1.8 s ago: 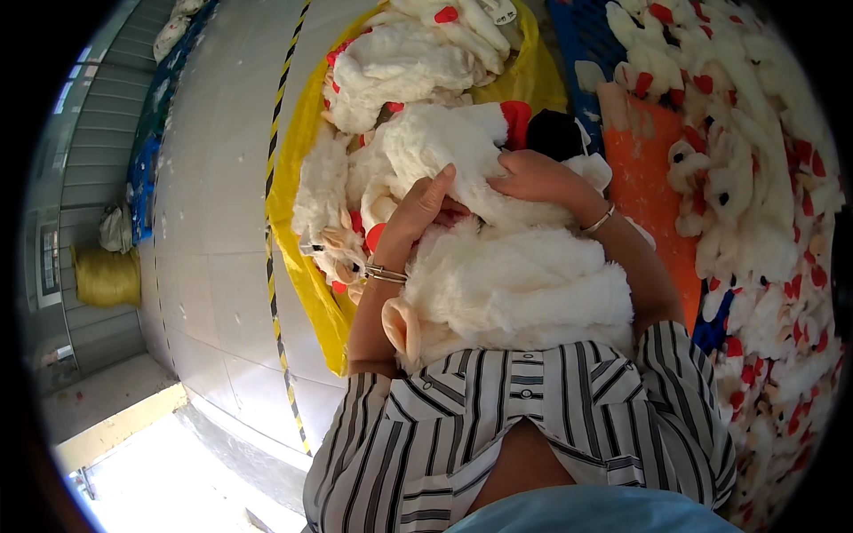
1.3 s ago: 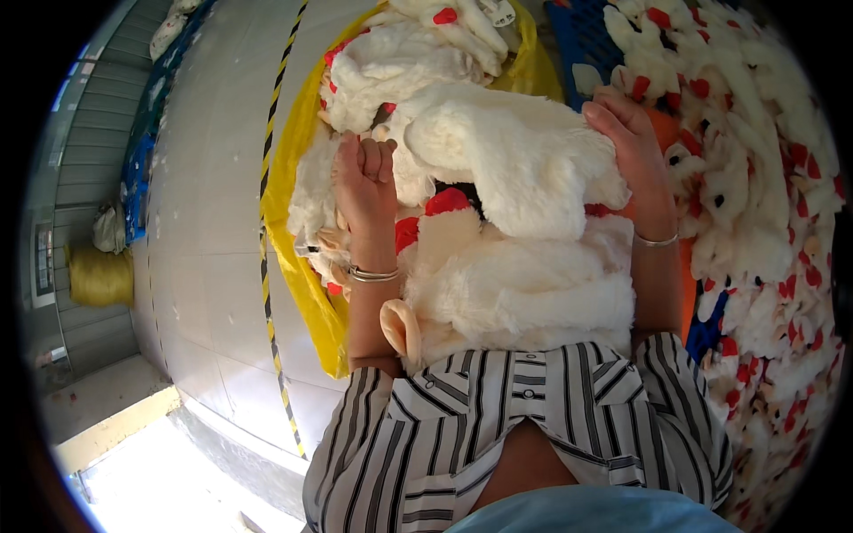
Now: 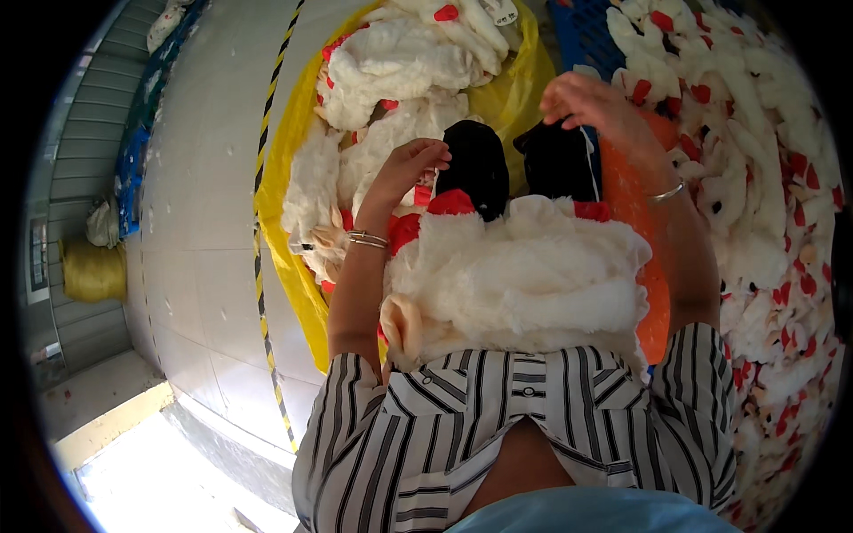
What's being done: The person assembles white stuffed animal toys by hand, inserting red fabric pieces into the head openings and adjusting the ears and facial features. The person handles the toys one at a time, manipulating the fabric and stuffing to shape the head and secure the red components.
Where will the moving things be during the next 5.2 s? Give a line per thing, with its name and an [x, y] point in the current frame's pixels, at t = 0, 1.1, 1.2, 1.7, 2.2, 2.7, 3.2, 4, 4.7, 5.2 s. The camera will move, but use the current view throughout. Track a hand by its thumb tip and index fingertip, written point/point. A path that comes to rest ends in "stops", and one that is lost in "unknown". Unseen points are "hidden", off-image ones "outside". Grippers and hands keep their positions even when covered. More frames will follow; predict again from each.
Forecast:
white plush lamb skin: [526, 273] [541, 149] [497, 139] [565, 153] [577, 167] [547, 153] [500, 165] [490, 161] [545, 153] [529, 159]
left hand: [437, 145]/[447, 150] [474, 121]/[516, 117] [466, 132]/[472, 107] [468, 128]/[502, 96] [460, 144]/[498, 154] [471, 123]/[453, 71] [386, 122]/[415, 99] [260, 96]/[308, 54] [331, 163]/[333, 176] [510, 141]/[485, 129]
right hand: [554, 93]/[546, 99] [572, 182]/[563, 143] [534, 249]/[516, 216] [565, 129]/[570, 98] [616, 90]/[617, 70] [581, 72]/[571, 75] [588, 79]/[582, 71] [655, 51]/[635, 56] [669, 45]/[642, 32] [596, 27]/[572, 18]

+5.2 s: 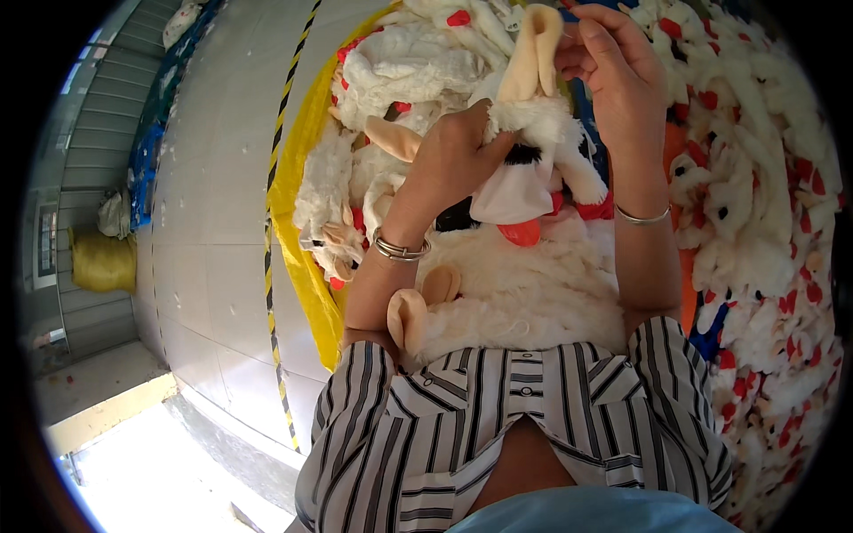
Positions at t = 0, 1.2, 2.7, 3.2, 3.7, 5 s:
white plush lamb skin: [526, 153] [492, 154] [499, 131] [501, 159] [503, 177] [493, 165]
left hand: [514, 140]/[490, 129] [476, 108]/[493, 108] [460, 97]/[471, 90] [490, 138]/[487, 133] [502, 133]/[497, 108] [439, 188]/[431, 161]
right hand: [593, 27]/[571, 19] [485, 154]/[512, 159] [549, 115]/[536, 111] [525, 193]/[509, 174] [538, 191]/[530, 172] [622, 138]/[622, 128]

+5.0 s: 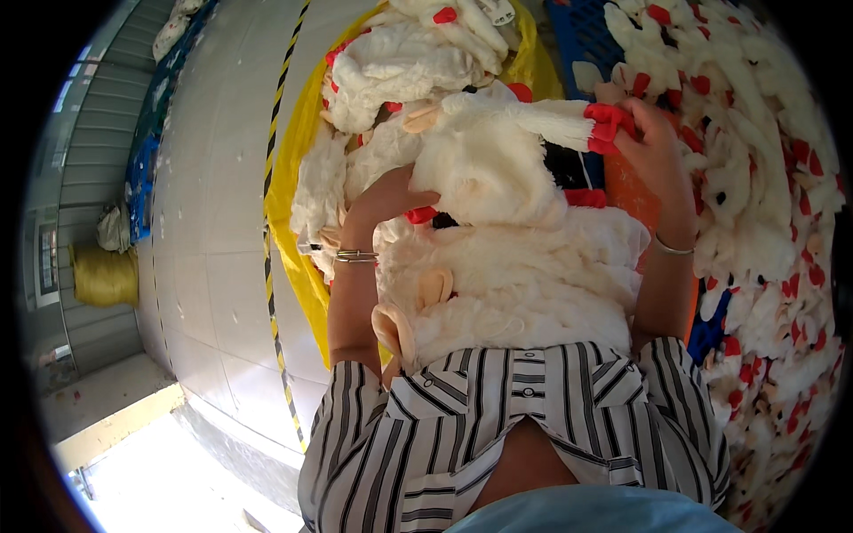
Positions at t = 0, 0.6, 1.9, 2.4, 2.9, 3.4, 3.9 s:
white plush lamb skin: [486, 160] [488, 153] [450, 139] [472, 147] hidden hidden hidden
white plush lamb skin: [507, 321] [507, 321] [507, 321] [507, 321] [507, 321] [509, 303] [539, 223]
left hand: [434, 186]/[424, 159] [413, 118]/[417, 96] [221, 140]/[232, 115] [369, 54]/[386, 16] [312, 84]/[340, 55] [361, 91]/[384, 82] [447, 124]/[465, 123]
right hand: [617, 126]/[617, 117] [596, 98]/[583, 90] [641, 76]/[635, 82] [447, 165]/[436, 122] [749, 21]/outside [551, 282]/[545, 274] [578, 174]/[571, 155]

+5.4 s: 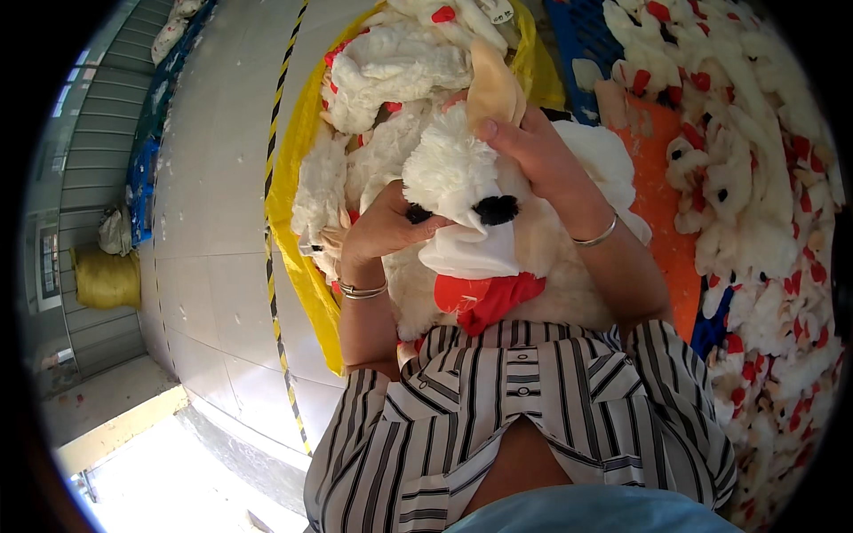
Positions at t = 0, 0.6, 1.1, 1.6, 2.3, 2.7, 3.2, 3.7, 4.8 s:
white plush lamb skin: [500, 207] [452, 219] [485, 180] [483, 179] [499, 176] [498, 175] [494, 167] [491, 168] [486, 133]
left hand: [452, 222]/[454, 182] [246, 188]/[248, 177] [325, 212]/[331, 222] [336, 186]/[337, 195] [476, 150]/[448, 163] [456, 116]/[459, 151] [434, 117]/[452, 127] [423, 118]/[449, 126] [386, 54]/[407, 61]
right hand: [469, 131]/[457, 102] [441, 28]/[401, 53] [578, 71]/[570, 65] [618, 69]/[597, 85] [628, 43]/[610, 40] [473, 168]/[485, 158] [461, 195]/[486, 174] [450, 193]/[485, 178] [608, 60]/[558, 82]

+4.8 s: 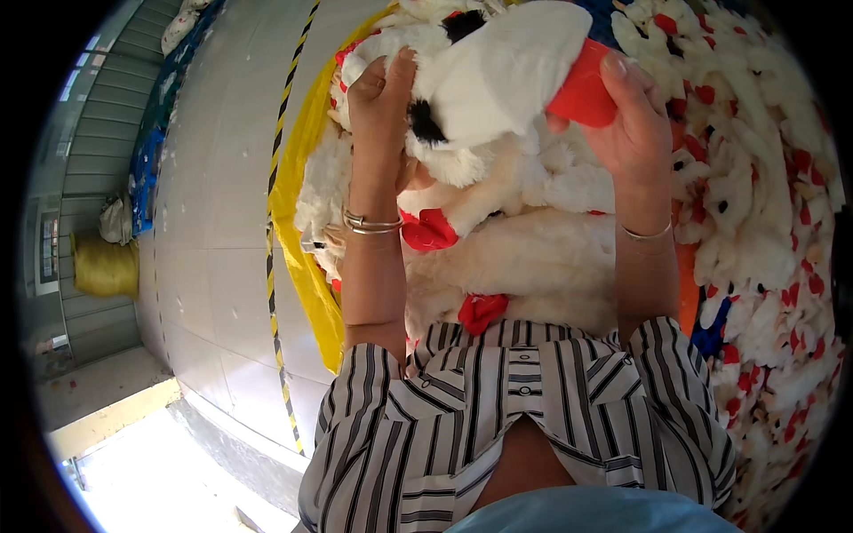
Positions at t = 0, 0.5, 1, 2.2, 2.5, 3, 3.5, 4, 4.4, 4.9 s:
white plush lamb skin: [500, 133] [495, 166] [491, 144] [511, 168] [515, 175] [521, 176] [522, 176] [511, 160] [518, 166] [513, 154]
left hand: [405, 53]/[424, 62] [444, 128]/[445, 130] [432, 120]/[439, 112] [477, 104]/[485, 100] [493, 106]/[497, 104] [506, 121]/[511, 117] [501, 119]/[504, 115] [458, 107]/[466, 96] [503, 142]/[498, 118] [397, 155]/[394, 146]
right hand: [619, 69]/[571, 87] [543, 231]/[556, 231] [462, 198]/[469, 189] [563, 97]/[555, 92] [513, 128]/[518, 125] [522, 125]/[526, 119] [524, 128]/[517, 136] [554, 141]/[559, 119] [562, 140]/[558, 130] [649, 113]/[638, 104]

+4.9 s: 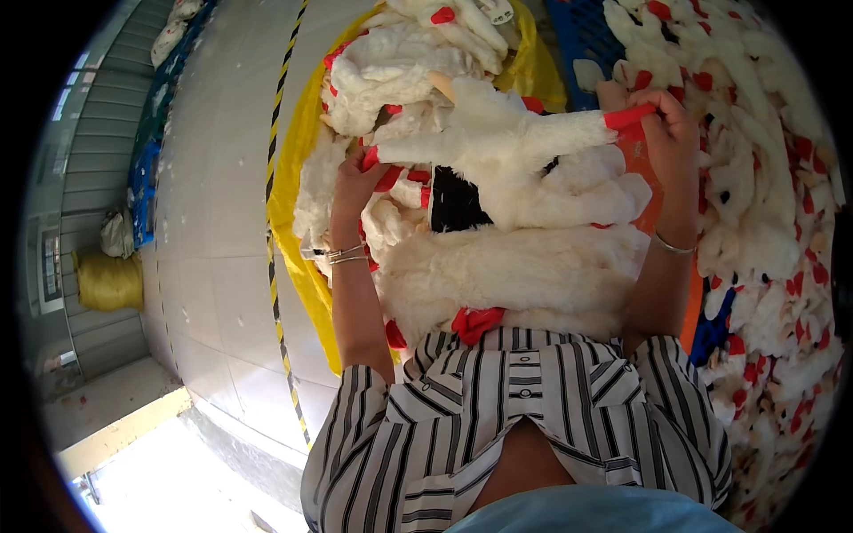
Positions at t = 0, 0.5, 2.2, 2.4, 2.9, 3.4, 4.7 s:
white plush lamb skin: [507, 157] [495, 175] hidden hidden hidden hidden hidden
white plush lamb skin: [513, 266] [513, 266] [513, 266] [522, 272] [498, 181] [496, 187] [508, 206]
left hand: [389, 161]/[386, 152] [455, 133]/[460, 104] [376, 122]/[378, 112] [378, 118]/[384, 110] [379, 141]/[387, 128] [457, 132]/[471, 114] [329, 126]/[347, 114]
right hand: [648, 110]/[636, 101] [497, 128]/[503, 108] [650, 34]/[626, 3] [470, 268]/[461, 219] [563, 105]/[554, 101] [505, 223]/[497, 213] [580, 101]/[566, 95]

